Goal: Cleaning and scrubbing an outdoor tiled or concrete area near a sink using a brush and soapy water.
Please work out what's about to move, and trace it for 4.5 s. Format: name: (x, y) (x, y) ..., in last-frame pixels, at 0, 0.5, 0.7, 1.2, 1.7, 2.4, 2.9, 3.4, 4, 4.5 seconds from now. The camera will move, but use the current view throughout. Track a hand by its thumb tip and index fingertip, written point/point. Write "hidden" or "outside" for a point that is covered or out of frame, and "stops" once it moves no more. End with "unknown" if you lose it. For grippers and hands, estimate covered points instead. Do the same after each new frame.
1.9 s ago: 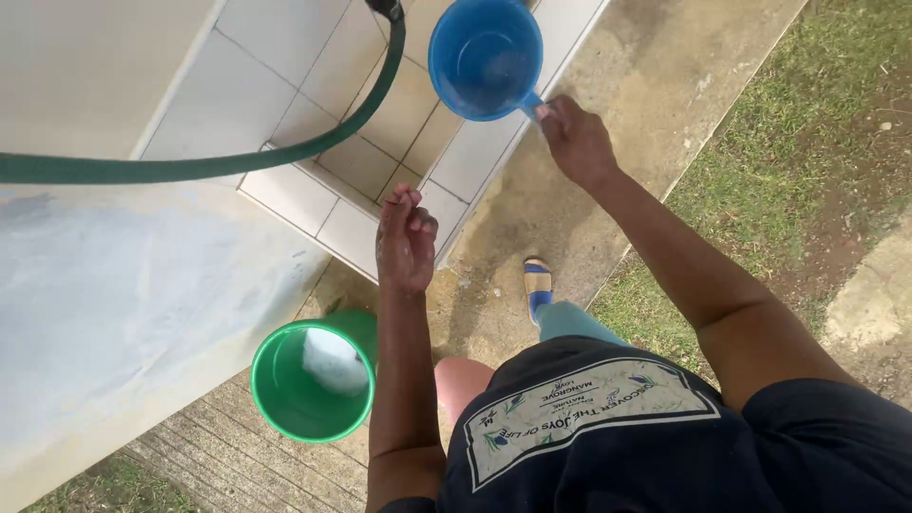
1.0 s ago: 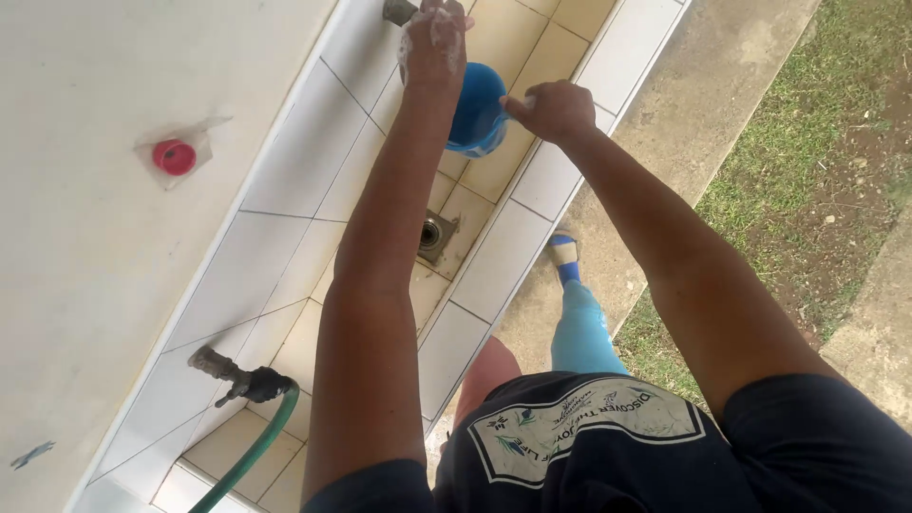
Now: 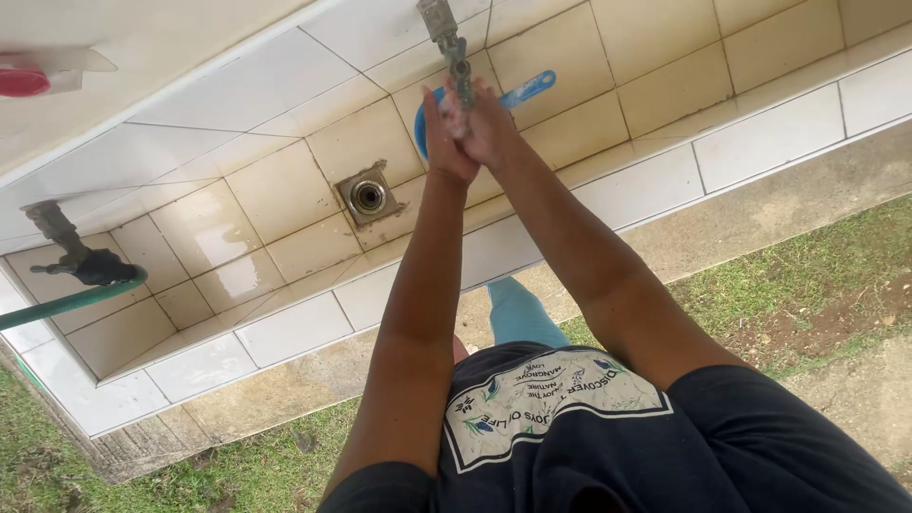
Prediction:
blue plastic water dipper: (429, 125) (429, 125) (429, 125) (429, 125) (429, 125) (429, 125) (472, 151) (462, 151) (454, 168) (442, 179)
metal tap handle: (459, 60) (459, 60) (459, 60) (459, 60) (459, 60) (459, 60) (474, 29) (474, 26) (467, 19) (462, 9)
left hand: (425, 95)/(459, 85) (446, 83)/(458, 72) (464, 87)/(470, 85) (497, 107)/(504, 85) (482, 104)/(485, 92) (415, 82)/(416, 55) (488, 43)/(480, 25) (490, 16)/(480, 29) outside/(470, 1) outside
right hand: (455, 87)/(453, 89) (428, 94)/(437, 107) (457, 82)/(456, 93) (499, 76)/(487, 79) (489, 82)/(498, 83) (469, 99)/(467, 94) (495, 132)/(519, 118) (499, 122)/(525, 128) stops

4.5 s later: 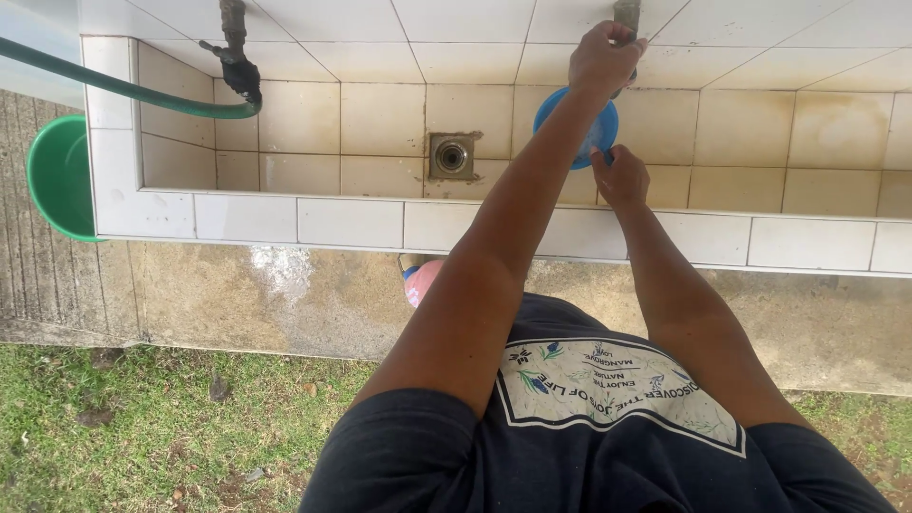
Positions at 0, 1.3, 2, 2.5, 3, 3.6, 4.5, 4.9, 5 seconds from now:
left hand: (644, 42)/(629, 40) (641, 41)/(628, 44) (637, 42)/(623, 60) (635, 42)/(620, 42) stops

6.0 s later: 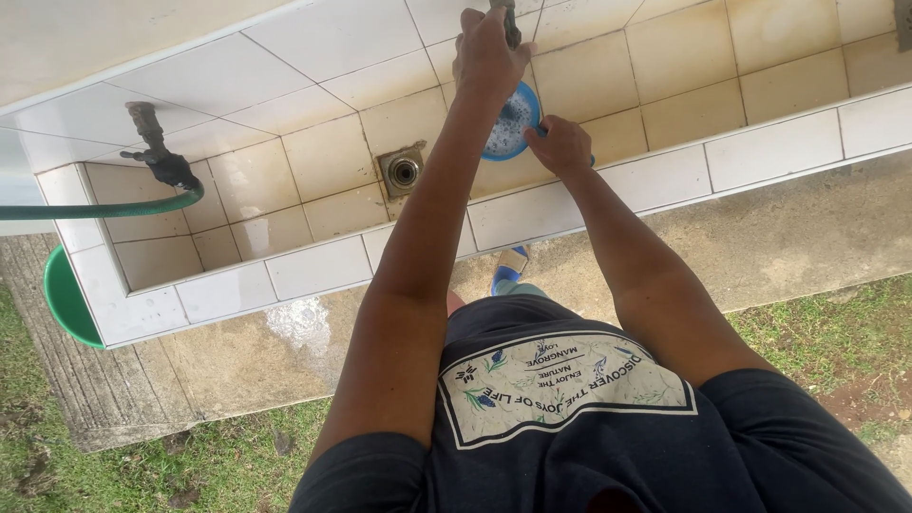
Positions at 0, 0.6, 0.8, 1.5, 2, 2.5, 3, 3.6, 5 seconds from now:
blue plastic water dipper: (509, 123) (503, 118) (510, 118) (496, 99) (478, 107) (265, 208) (180, 273) (122, 300) (77, 328)
metal tap handle: (509, 29) (508, 22) (510, 18) (524, 30) (563, 12) hidden hidden hidden hidden
left hand: (531, 49)/(504, 16) (508, 39)/(506, 36) (519, 40)/(519, 18) (544, 36)/(519, 19) (396, 160)/(398, 142) (188, 298)/(176, 271) (213, 298)/(209, 270) (144, 268)/(131, 244) (166, 287)/(179, 260)
right hand: (524, 129)/(544, 139) (524, 128)/(543, 137) (526, 126)/(544, 137) (530, 117)/(550, 126) (496, 135)/(521, 144) (297, 242)/(309, 245) (210, 305)/(230, 296) (138, 343)/(153, 344) (75, 365)/(90, 370)

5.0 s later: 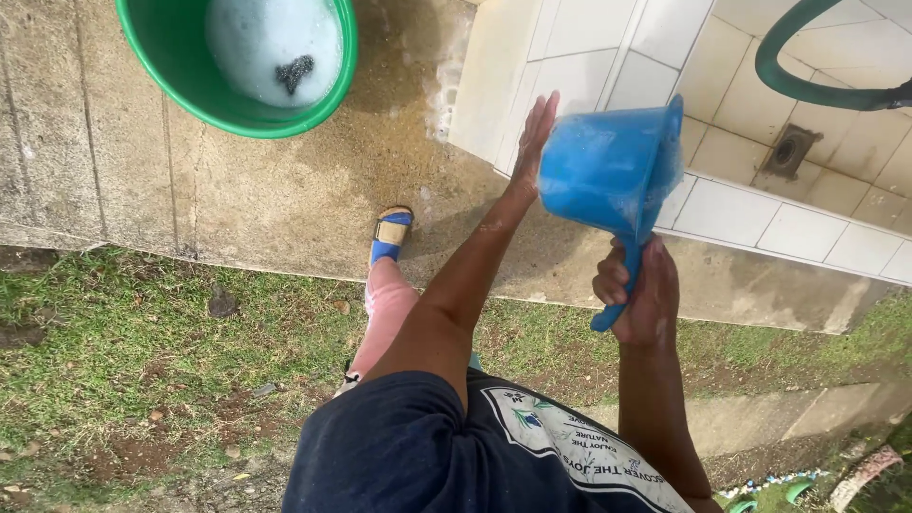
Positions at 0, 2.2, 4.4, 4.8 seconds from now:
blue plastic water dipper: (613, 171) outside (474, 117) (317, 95)
left hand: (565, 132)/(549, 92) outside unknown
right hand: (658, 241)/(619, 245) outside (470, 179)/(484, 173) (311, 159)/(330, 140)

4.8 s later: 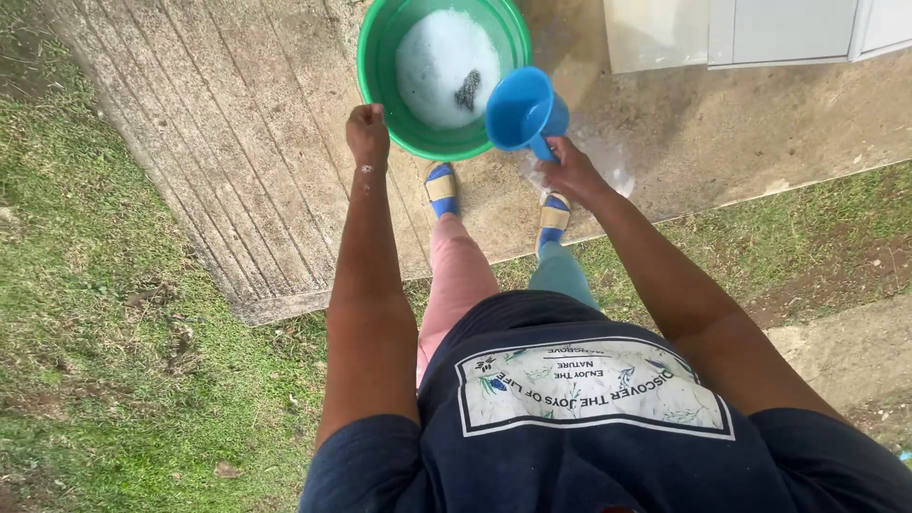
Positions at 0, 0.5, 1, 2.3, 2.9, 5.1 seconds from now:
blue plastic water dipper: (526, 111) (495, 110) (492, 93) hidden hidden (454, 70)
long-handled orange scrub brush: hidden hidden hidden outside outside (620, 252)
left hand: (377, 105)/(379, 108) (326, 90)/(343, 102) outside outside outside (607, 332)/(616, 334)
right hand: (541, 163)/(545, 141) (506, 148)/(518, 130) (494, 115)/(506, 109) outside outside unknown

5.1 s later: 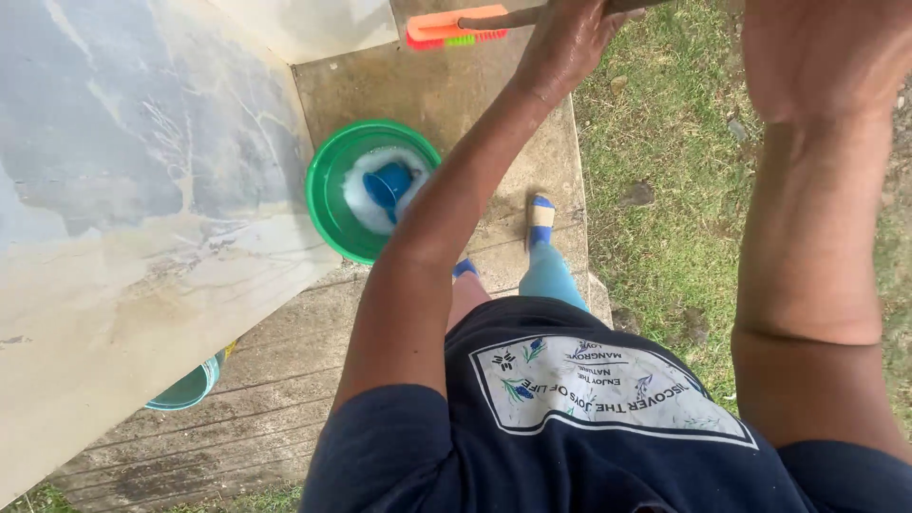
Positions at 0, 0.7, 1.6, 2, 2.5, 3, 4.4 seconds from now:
blue plastic water dipper: (388, 185) (388, 185) (364, 186) (382, 187) (365, 184) (421, 45) (378, 190)
long-handled orange scrub brush: (534, 16) (512, 109) (497, 120) (496, 127) (495, 109) (525, 107) (521, 45)
left hand: (625, 21)/(628, 10) (419, 229)/(400, 232) (390, 214)/(370, 221) (409, 224)/(389, 217) (397, 222)/(399, 223) (469, 26)/(459, 27) (396, 217)/(400, 225)

